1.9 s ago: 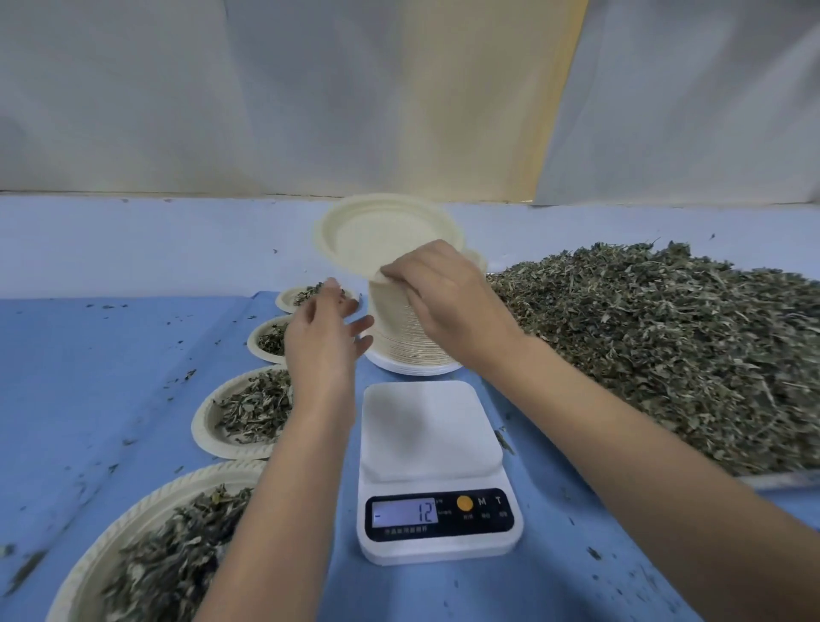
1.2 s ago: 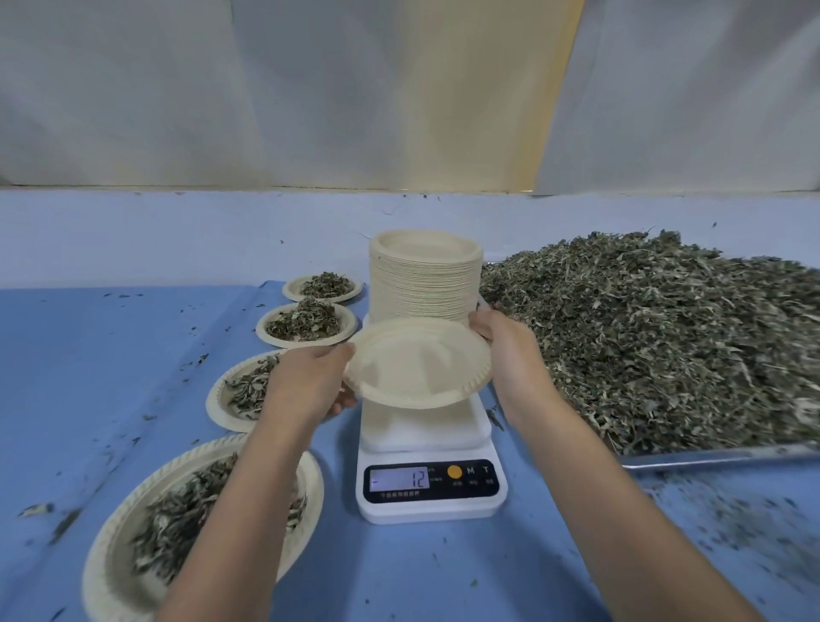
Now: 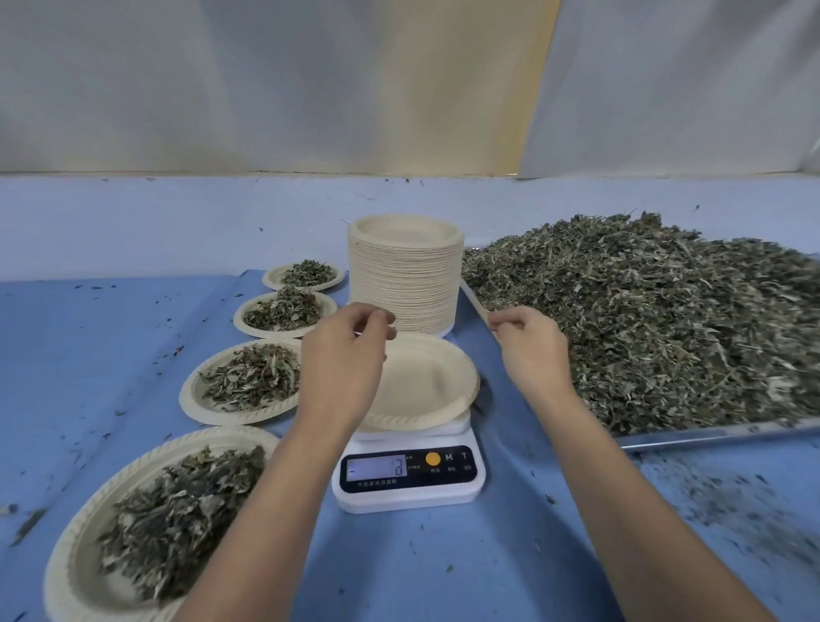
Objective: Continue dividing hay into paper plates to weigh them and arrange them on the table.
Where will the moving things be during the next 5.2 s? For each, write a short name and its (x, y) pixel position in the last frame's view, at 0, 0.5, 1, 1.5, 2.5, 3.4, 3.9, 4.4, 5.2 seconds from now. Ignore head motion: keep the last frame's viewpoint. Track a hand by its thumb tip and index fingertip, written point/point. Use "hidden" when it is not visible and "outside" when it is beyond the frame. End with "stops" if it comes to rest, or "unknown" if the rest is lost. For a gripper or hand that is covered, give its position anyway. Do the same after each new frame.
handful of dried hay: hidden hidden hidden (534, 317) (444, 240) (408, 354) (411, 361) stops
left hand: (375, 306)/(398, 311) (448, 298)/(476, 303) (436, 303)/(461, 307) (419, 304)/(443, 308) (352, 297)/(378, 299) (321, 295)/(349, 294) (329, 295)/(357, 296) (338, 294)/(362, 292) (333, 303)/(351, 290)
right hand: (508, 323)/(490, 312) (524, 370)/(525, 334) (515, 345)/(509, 337) (529, 306)/(530, 308) (450, 223)/(448, 230) (374, 320)/(384, 305) (387, 293)/(393, 283) (392, 288)/(402, 271) (395, 286)/(397, 267)

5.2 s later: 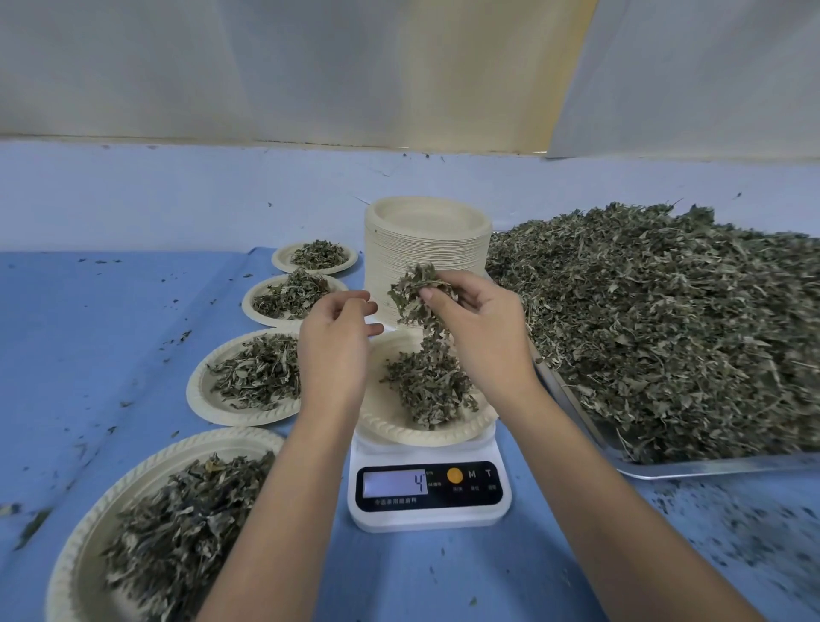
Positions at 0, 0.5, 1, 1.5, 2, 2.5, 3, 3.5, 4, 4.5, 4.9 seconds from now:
handful of dried hay: (428, 357) (426, 367) (428, 380) stops
small tuft of dried hay: hidden hidden hidden hidden hidden hidden hidden (541, 337) (554, 343) (545, 289) (419, 294)
left hand: (353, 302)/(373, 289) (350, 303)/(372, 290) (348, 304)/(370, 290) (348, 304)/(369, 290) (354, 307)/(376, 293) (360, 304)/(384, 292) (440, 295)/(473, 291) (442, 312)/(477, 308) (432, 311)/(465, 305) (385, 304)/(414, 294) (386, 277)/(388, 263)
right hand: (422, 286)/(425, 265) (421, 288)/(411, 284) (436, 275)/(430, 258) (440, 308)/(413, 272) (435, 313)/(415, 269) (435, 296)/(424, 278) (562, 349)/(549, 324) (539, 343)/(535, 321) (566, 338)/(550, 335) (530, 279)/(523, 265) (431, 293)/(422, 279)

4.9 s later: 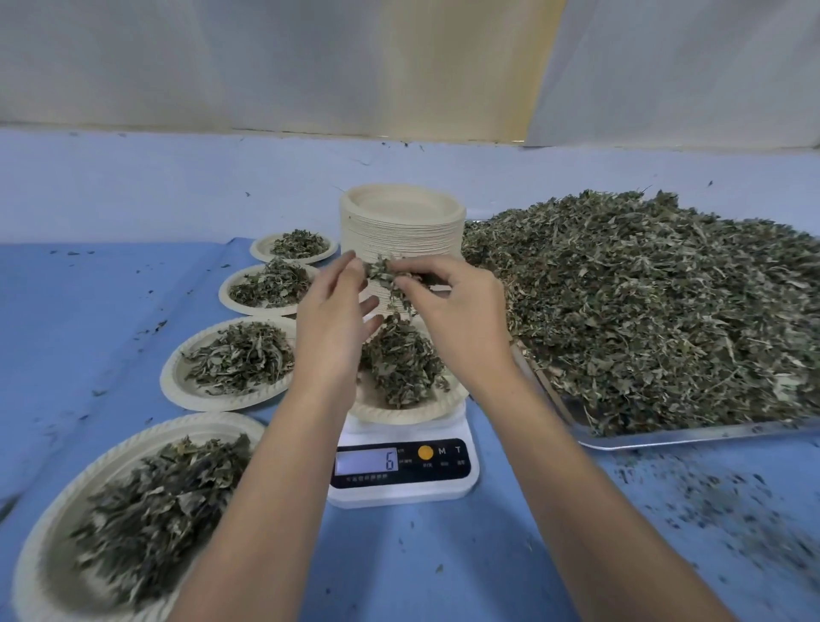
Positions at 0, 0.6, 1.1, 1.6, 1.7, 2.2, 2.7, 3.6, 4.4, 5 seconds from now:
small tuft of dried hay: (388, 277) (358, 281) (354, 275) (378, 281) (380, 282) (347, 277) (355, 280) (569, 321) hidden hidden
left hand: (355, 260)/(359, 247) (338, 276)/(334, 267) (341, 270)/(339, 260) (372, 276)/(370, 262) (373, 277)/(371, 263) (337, 269)/(335, 259) (347, 272)/(343, 261) (565, 333)/(581, 301) (430, 279)/(454, 268) (313, 334)/(323, 322)
right hand: (400, 276)/(391, 262) (403, 274)/(397, 260) (405, 281)/(396, 273) (390, 285)/(388, 266) (389, 288)/(387, 270) (420, 271)/(419, 257) (411, 274)/(406, 264) (581, 303)/(564, 285) (502, 295)/(481, 282) (460, 323)/(452, 304)

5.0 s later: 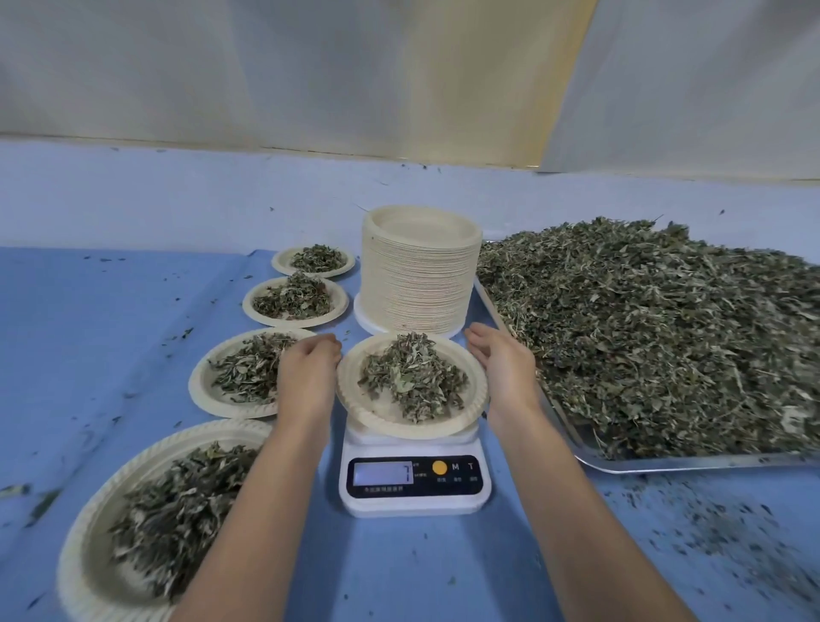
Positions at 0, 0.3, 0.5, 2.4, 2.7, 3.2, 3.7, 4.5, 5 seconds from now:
beige paper plate: (411, 383) (398, 362) (373, 342) (227, 259) stops
beige paper plate: (422, 227) (422, 227) (422, 227) (422, 227) (422, 227) (422, 227) (422, 224) (400, 201) (415, 335)
handful of dried hay: (411, 376) (397, 355) (372, 334) (227, 256) stops
left hand: (336, 348)/(346, 338) (327, 332)/(327, 310) (301, 326)/(299, 296) (211, 272)/(209, 270) (219, 271)/(221, 270) (262, 243)/(277, 235) (331, 228)/(347, 217) (351, 216)/(357, 233) (353, 326)/(347, 303)
right hand: (475, 343)/(468, 324) (451, 353)/(457, 307) (433, 333)/(441, 284) (293, 258)/(285, 249) (294, 261)/(284, 246) (308, 248)/(298, 232) (403, 232)/(404, 245) (406, 262)/(388, 239) (479, 299)/(466, 276)

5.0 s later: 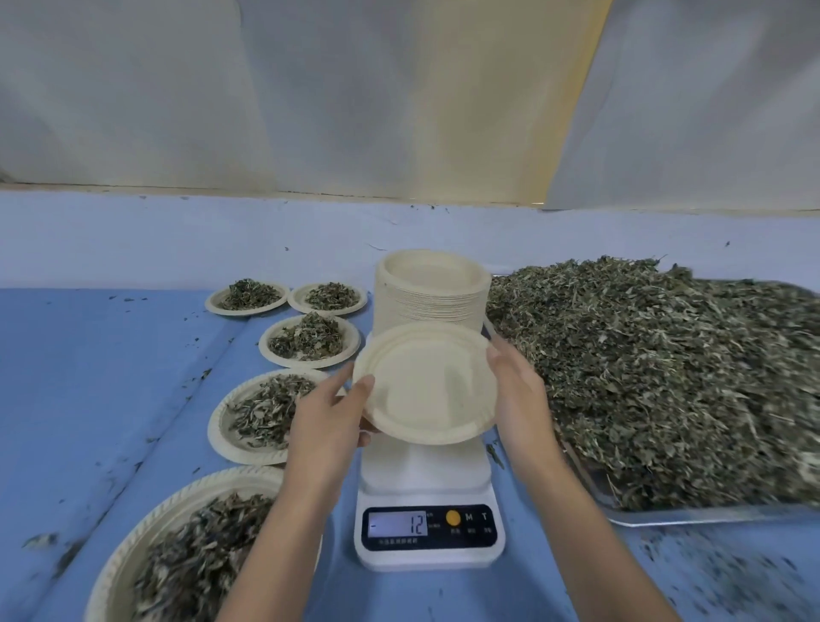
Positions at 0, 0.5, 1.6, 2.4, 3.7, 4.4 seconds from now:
beige paper plate: (427, 382) (419, 426) stops
handful of dried hay: hidden hidden (623, 342) (632, 337) (425, 394) (430, 407)
left hand: (367, 374)/(361, 351) (327, 387)/(349, 406) (500, 388)/(526, 404) (484, 394)/(513, 405) (351, 363)/(378, 354) (347, 362)/(374, 353)
right hand: (488, 347)/(475, 324) (494, 387)/(472, 392) (602, 369)/(597, 328) (620, 353)/(615, 317) (425, 371)/(414, 356) (436, 347)/(434, 332)

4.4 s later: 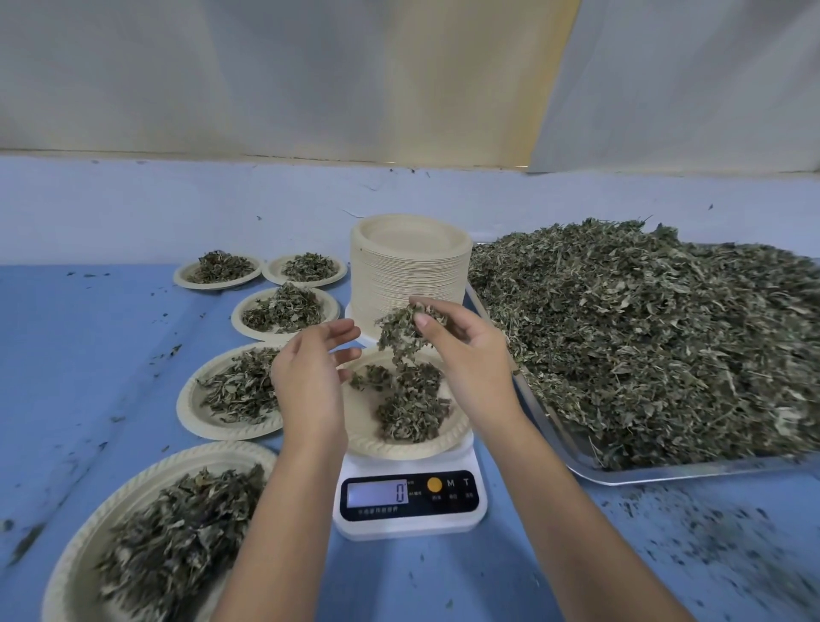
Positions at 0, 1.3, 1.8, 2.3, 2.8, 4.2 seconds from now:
handful of dried hay: (409, 375) (403, 392) (403, 401) stops
left hand: (320, 331)/(349, 321) (322, 333)/(352, 323) (322, 333)/(353, 322) (324, 333)/(356, 323) (329, 336)/(361, 327) (531, 339)/(564, 340)
right hand: (415, 313)/(412, 297) (411, 324)/(402, 306) (411, 323)/(410, 310) (412, 323)/(411, 309) (421, 319)/(411, 305) (641, 254)/(644, 229)

